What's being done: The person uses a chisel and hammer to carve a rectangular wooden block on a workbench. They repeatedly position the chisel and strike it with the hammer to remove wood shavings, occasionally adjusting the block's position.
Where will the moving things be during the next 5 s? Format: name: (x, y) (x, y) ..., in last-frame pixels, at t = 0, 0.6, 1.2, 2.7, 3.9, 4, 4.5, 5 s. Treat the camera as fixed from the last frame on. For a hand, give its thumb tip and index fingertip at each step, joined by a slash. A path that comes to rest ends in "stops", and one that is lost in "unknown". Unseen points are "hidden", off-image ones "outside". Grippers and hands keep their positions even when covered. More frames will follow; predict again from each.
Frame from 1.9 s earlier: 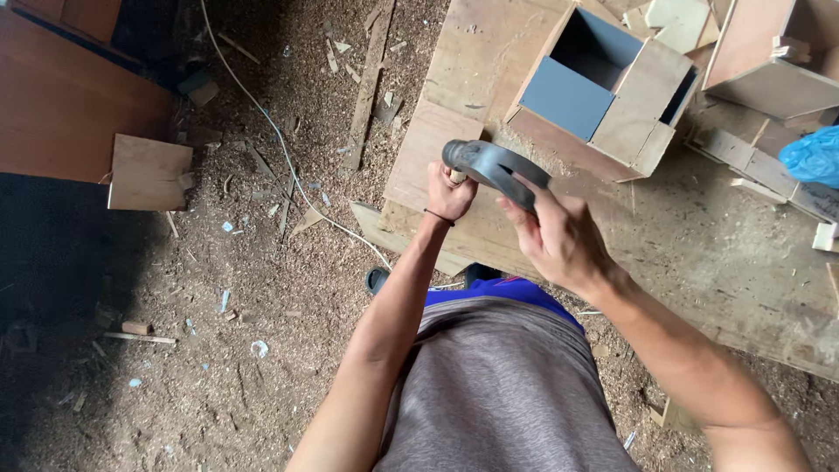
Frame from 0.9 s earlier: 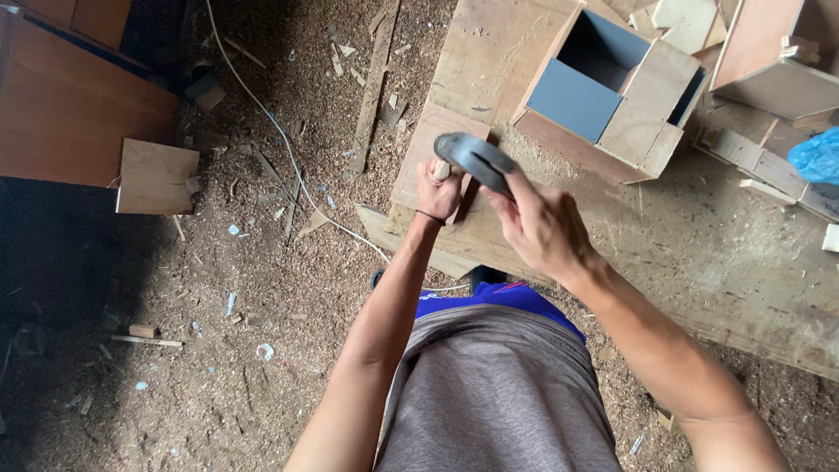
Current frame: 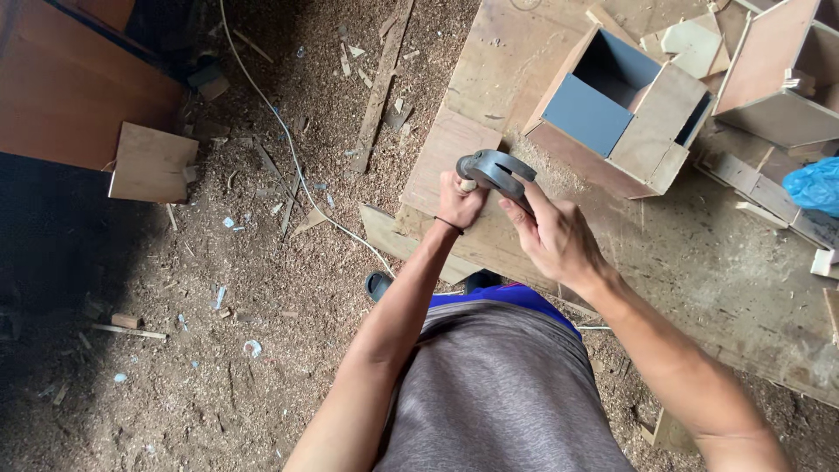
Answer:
metal claw hammer: (498, 174) (549, 198) (533, 202) (514, 186) (501, 162) (495, 168) (491, 162) (511, 145)
wooden-handled chisel: (467, 185) (483, 185) (476, 185) (477, 183) (444, 166) (443, 166) (440, 167) (451, 176)
left hand: (484, 180)/(486, 184) (500, 183)/(490, 191) (491, 184)/(488, 187) (499, 179)/(488, 183) (475, 150)/(457, 177) (471, 149)/(455, 176) (466, 150)/(459, 174) (471, 165)/(463, 173)
right hand: (505, 204)/(510, 181) (541, 222)/(540, 219) (524, 209)/(526, 201) (534, 210)/(534, 188) (508, 192)/(513, 191) (499, 190)/(506, 188) (497, 182)/(497, 195) (522, 179)/(520, 159)

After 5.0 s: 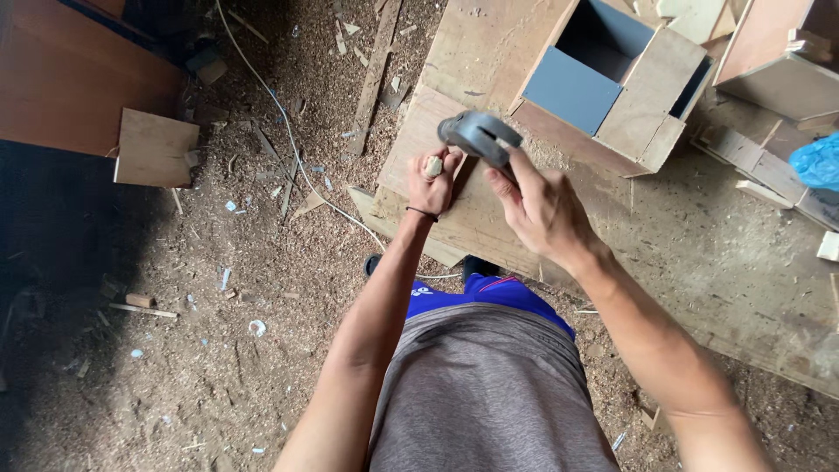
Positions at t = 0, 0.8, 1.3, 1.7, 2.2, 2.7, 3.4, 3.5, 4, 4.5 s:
metal claw hammer: (482, 139) (498, 149) (531, 194) (575, 194) (474, 197) (496, 161) (477, 169) (476, 166) (474, 161) (472, 160)
wooden-handled chisel: (433, 167) (450, 177) (456, 177) (456, 180) (449, 185) (456, 186) (408, 167) (407, 167) (384, 191) (397, 185)
left hand: (453, 156)/(446, 163) (469, 165)/(460, 172) (473, 168)/(460, 181) (471, 172)/(458, 185) (473, 175)/(460, 185) (473, 174)/(463, 184) (438, 149)/(420, 176) (437, 148)/(420, 175) (399, 161)/(400, 189) (418, 160)/(420, 184)
right hand: (493, 175)/(493, 153) (511, 195)/(521, 168) (502, 225)/(500, 208) (507, 203)/(509, 192) (497, 205)/(499, 200) (500, 195)/(500, 172) (483, 189)/(488, 191) (482, 188)/(488, 189) (481, 181)/(490, 182) (481, 182)/(488, 181)

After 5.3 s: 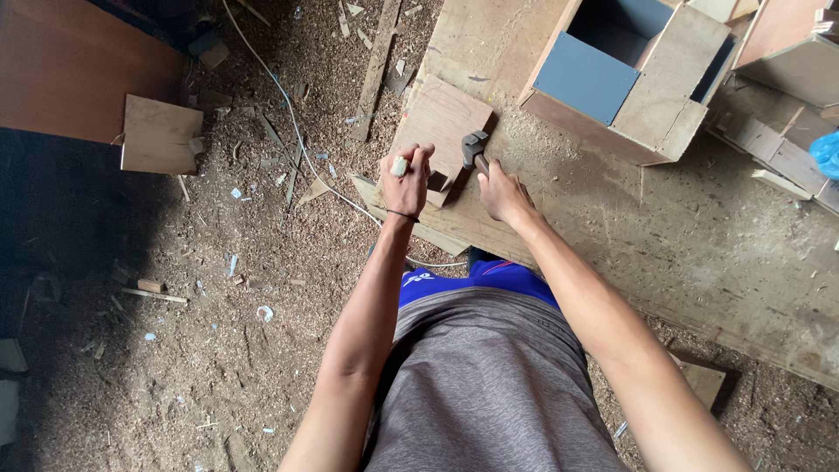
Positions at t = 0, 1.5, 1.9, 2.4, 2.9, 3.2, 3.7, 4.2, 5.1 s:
wooden-handled chisel: (402, 168) (412, 159) (424, 165) (408, 156) (402, 164) (402, 168) (401, 172) (402, 168) (423, 165)
left hand: (428, 145)/(431, 169) (434, 141)/(434, 164) (447, 145)/(446, 165) (428, 133)/(438, 145) (420, 138)/(427, 158) (421, 144)/(431, 158) (419, 147)/(424, 168) (421, 144)/(426, 165) (441, 142)/(444, 159)

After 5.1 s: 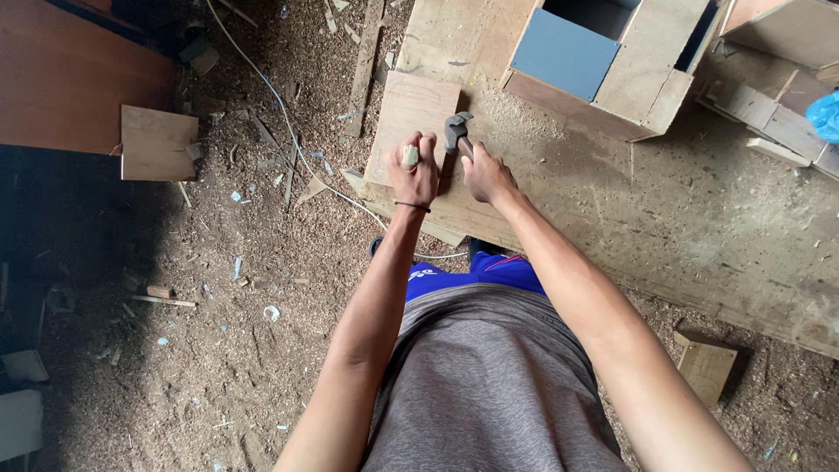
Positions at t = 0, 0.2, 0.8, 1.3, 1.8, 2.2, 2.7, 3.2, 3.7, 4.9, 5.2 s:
metal claw hammer: (459, 134) (458, 133) (505, 156) (563, 171) (517, 149) (506, 173) (569, 212) (483, 169) (538, 174) (515, 123) (501, 132)
wooden-handled chisel: (410, 156) (416, 159) (435, 163) (447, 162) (450, 165) (454, 169) (457, 173) (455, 173) (459, 170) (423, 157) (417, 155)
left hand: (427, 132)/(431, 149) (433, 135)/(434, 154) (452, 151)/(452, 151) (460, 145)/(456, 160) (462, 151)/(458, 167) (467, 155)/(461, 167) (467, 157)/(461, 174) (468, 156)/(460, 172) (469, 157)/(463, 167) (450, 143)/(442, 164) (450, 145)/(437, 163)
right hand: (466, 159)/(471, 156) (466, 158)/(472, 155) (512, 199)/(511, 171) (530, 194)/(521, 179) (506, 197)/(506, 171) (508, 216)/(504, 185) (518, 218)/(510, 219) (502, 219)/(505, 208) (514, 215)/(517, 194) (514, 164)/(517, 131) (504, 168)/(511, 164)

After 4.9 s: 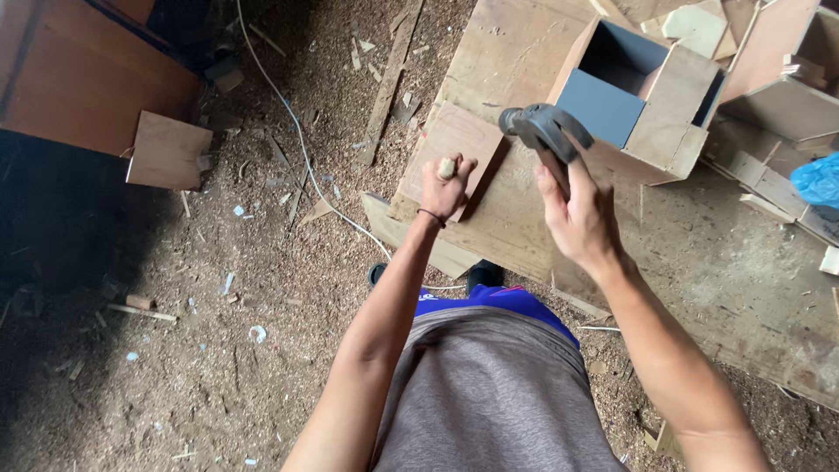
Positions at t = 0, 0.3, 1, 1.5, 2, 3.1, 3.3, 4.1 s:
metal claw hammer: (547, 136) (524, 151) (486, 181) (475, 195) (491, 210) (501, 199) (596, 222) (557, 215)
wooden-handled chisel: (446, 169) (443, 166) (446, 188) (457, 197) hidden (475, 201) (475, 199) (466, 193)
left hand: (472, 159)/(462, 178) (474, 160)/(460, 175) (469, 182)/(474, 181) (473, 194)/(477, 191) (477, 192)/(474, 197) (489, 197)/(485, 196) (487, 191)/(478, 200) (482, 188)/(468, 201)
right hand: (543, 172)/(547, 144) (525, 183)/(529, 181) (499, 212)/(496, 187) (495, 219)/(490, 195) (500, 234)/(499, 225) (510, 230)/(513, 223) (535, 228)/(538, 199) (506, 232)/(510, 219)

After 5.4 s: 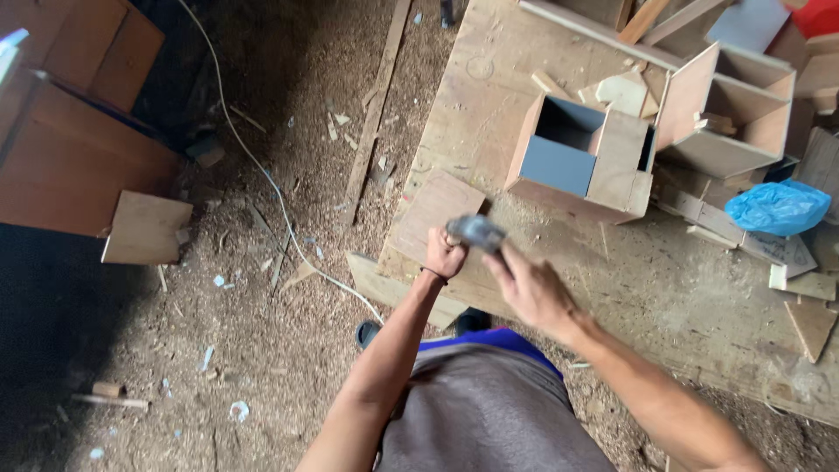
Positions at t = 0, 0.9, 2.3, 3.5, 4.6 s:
metal claw hammer: (478, 235) (496, 209) (567, 286) (614, 296) (567, 233)
wooden-handled chisel: (451, 239) (451, 238) (494, 261) (492, 257) (472, 234)
left hand: (466, 233)/(460, 243) (468, 234)/(454, 245) (520, 262)/(511, 260) (508, 249)/(494, 255) (487, 226)/(478, 236)
right hand: (488, 262)/(483, 240) (508, 239)/(506, 229) (559, 307)/(563, 295) (586, 300)/(574, 302) (563, 252)/(559, 238)

